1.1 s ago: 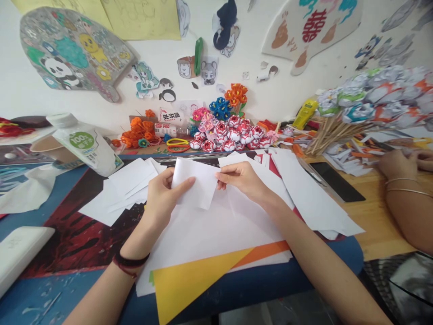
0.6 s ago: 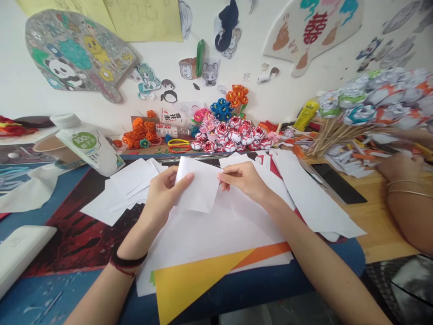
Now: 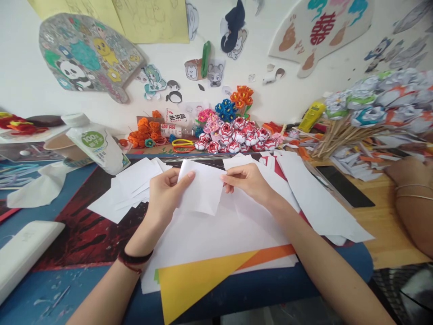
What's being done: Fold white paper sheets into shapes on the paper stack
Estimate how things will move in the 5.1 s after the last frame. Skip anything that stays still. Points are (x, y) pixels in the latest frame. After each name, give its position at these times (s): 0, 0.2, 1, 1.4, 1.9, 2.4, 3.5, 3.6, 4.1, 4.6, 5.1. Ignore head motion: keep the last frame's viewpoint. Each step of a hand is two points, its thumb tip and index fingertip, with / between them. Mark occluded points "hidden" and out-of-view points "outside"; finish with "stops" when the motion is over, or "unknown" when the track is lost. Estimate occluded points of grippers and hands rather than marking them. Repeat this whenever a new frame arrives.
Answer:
left hand: (197, 173)/(192, 177) (196, 173)/(192, 176) (194, 172)/(190, 178) (196, 173)/(191, 176) (199, 176)/(195, 175) (207, 190)/(201, 188) (207, 189)/(201, 184) stops
right hand: (221, 179)/(225, 187) (222, 179)/(224, 186) (219, 184)/(222, 191) (218, 189)/(220, 195) (218, 188)/(221, 193) (222, 183)/(226, 189) (218, 194)/(221, 197) (218, 192)/(221, 197) (223, 175)/(227, 185) stops

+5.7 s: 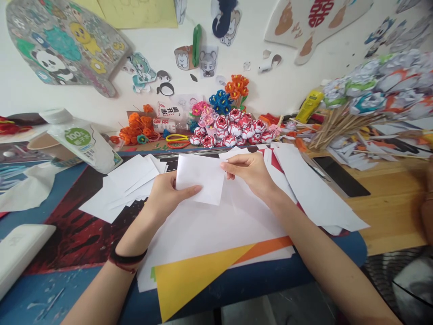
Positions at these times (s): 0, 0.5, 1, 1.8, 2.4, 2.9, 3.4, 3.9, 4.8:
small folded white paper: (200, 178) (201, 178) (202, 178) (201, 177) (202, 180) (201, 179) (203, 175) (206, 173) (206, 170)
left hand: (203, 187)/(197, 182) (204, 188)/(197, 182) (205, 188)/(197, 182) (204, 186)/(197, 183) (202, 182)/(199, 181) (194, 177)/(189, 182) (200, 183)/(196, 190) (198, 181)/(190, 193) (192, 177)/(186, 182)
right hand: (223, 164)/(223, 169) (222, 166)/(223, 169) (221, 166)/(224, 169) (210, 188)/(218, 191) (211, 192)/(218, 193) (212, 189)/(223, 191) (212, 186)/(225, 191) (215, 182)/(227, 187) (214, 181)/(229, 186)

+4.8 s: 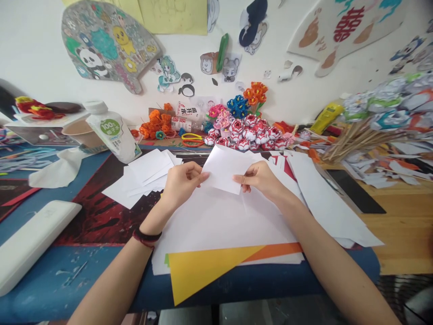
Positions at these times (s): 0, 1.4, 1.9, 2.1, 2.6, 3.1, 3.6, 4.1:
small folded white paper: (224, 169) (218, 178) (216, 180) (217, 179) (215, 182) (216, 185) (214, 189) (215, 185)
left hand: (211, 173)/(203, 178) (209, 167)/(201, 184) (206, 167)/(201, 174) (205, 163)/(202, 176) (207, 166)/(202, 178) (206, 166)/(203, 173) (201, 165)/(200, 170) (198, 160)/(200, 168)
right hand: (232, 180)/(244, 186) (227, 190)/(234, 192) (226, 191)/(234, 193) (226, 191)/(236, 193) (225, 196)/(233, 197) stops

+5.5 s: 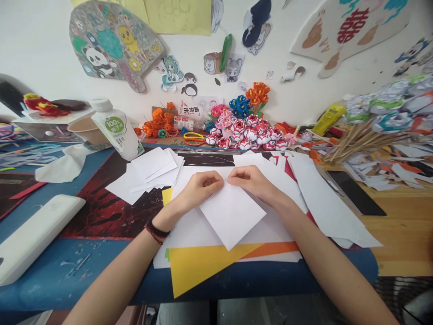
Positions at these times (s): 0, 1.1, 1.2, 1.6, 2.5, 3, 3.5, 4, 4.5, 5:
small folded white paper: (231, 212) (230, 190) (239, 186) (219, 189) (196, 184) (228, 193) (223, 208) (232, 210) (247, 179) (228, 181)
left hand: (225, 182)/(222, 189) (203, 177)/(203, 182) (199, 172)/(199, 178) (208, 168)/(205, 173) (191, 163)/(187, 167) (212, 178)/(208, 183) (216, 183)/(217, 185) (222, 184)/(221, 190) (210, 169)/(210, 173) (208, 168)/(209, 169)
right hand: (226, 181)/(229, 185) (241, 165)/(241, 167) (243, 162)/(244, 164) (236, 172)/(234, 175) (238, 176)/(239, 182) (232, 173)/(239, 180) (226, 184)/(236, 190) (225, 181)/(225, 187) (252, 155)/(251, 159) (239, 169)/(237, 173)

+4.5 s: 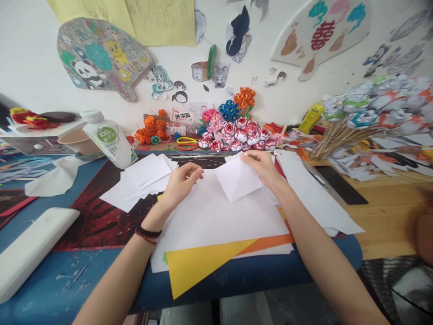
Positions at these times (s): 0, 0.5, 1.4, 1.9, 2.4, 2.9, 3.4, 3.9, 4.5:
small folded white paper: (238, 179) (220, 182) (230, 179) (213, 174) (215, 180) (221, 187) (218, 180) (216, 183) (223, 194)
left hand: (203, 172)/(203, 176) (200, 171)/(202, 172) (208, 182)/(216, 172) (194, 164)/(193, 174) (190, 165)/(188, 169) (222, 185)/(221, 165) (219, 181)/(213, 161) (212, 173)/(211, 172) (213, 176)/(210, 186)
right hand: (241, 156)/(240, 160) (229, 170)/(229, 174) (233, 162)/(233, 168) (227, 175)/(221, 171) (226, 171)/(225, 179) (227, 164)/(225, 176) (225, 178)/(218, 174) (234, 160)/(231, 159) (227, 171)/(229, 178)

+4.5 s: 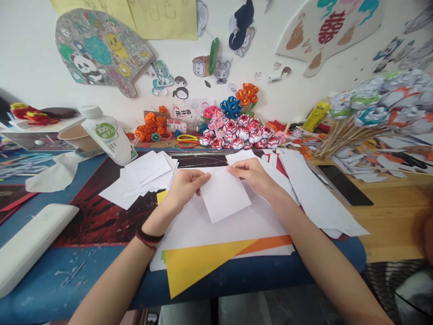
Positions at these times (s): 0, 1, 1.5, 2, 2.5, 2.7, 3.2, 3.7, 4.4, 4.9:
small folded white paper: (223, 193) (233, 190) (217, 206) (219, 210) (212, 185) (222, 195) (222, 212) (234, 195) (209, 197) (210, 204)
left hand: (212, 175)/(210, 185) (213, 178)/(209, 187) (212, 176)/(208, 181) (216, 179)/(212, 185) (202, 168)/(199, 171) (211, 181)/(208, 184) (215, 186)/(215, 191) (210, 185)/(209, 190) (208, 171)/(203, 180) (204, 172)/(201, 179)
right hand: (227, 170)/(229, 177) (232, 166)/(233, 170) (224, 185)/(221, 187) (224, 184)/(223, 188) (224, 168)/(224, 175) (222, 174)/(223, 176) (219, 181)/(222, 185) (231, 168)/(233, 171) (228, 182)/(226, 184) (228, 186)/(229, 189)

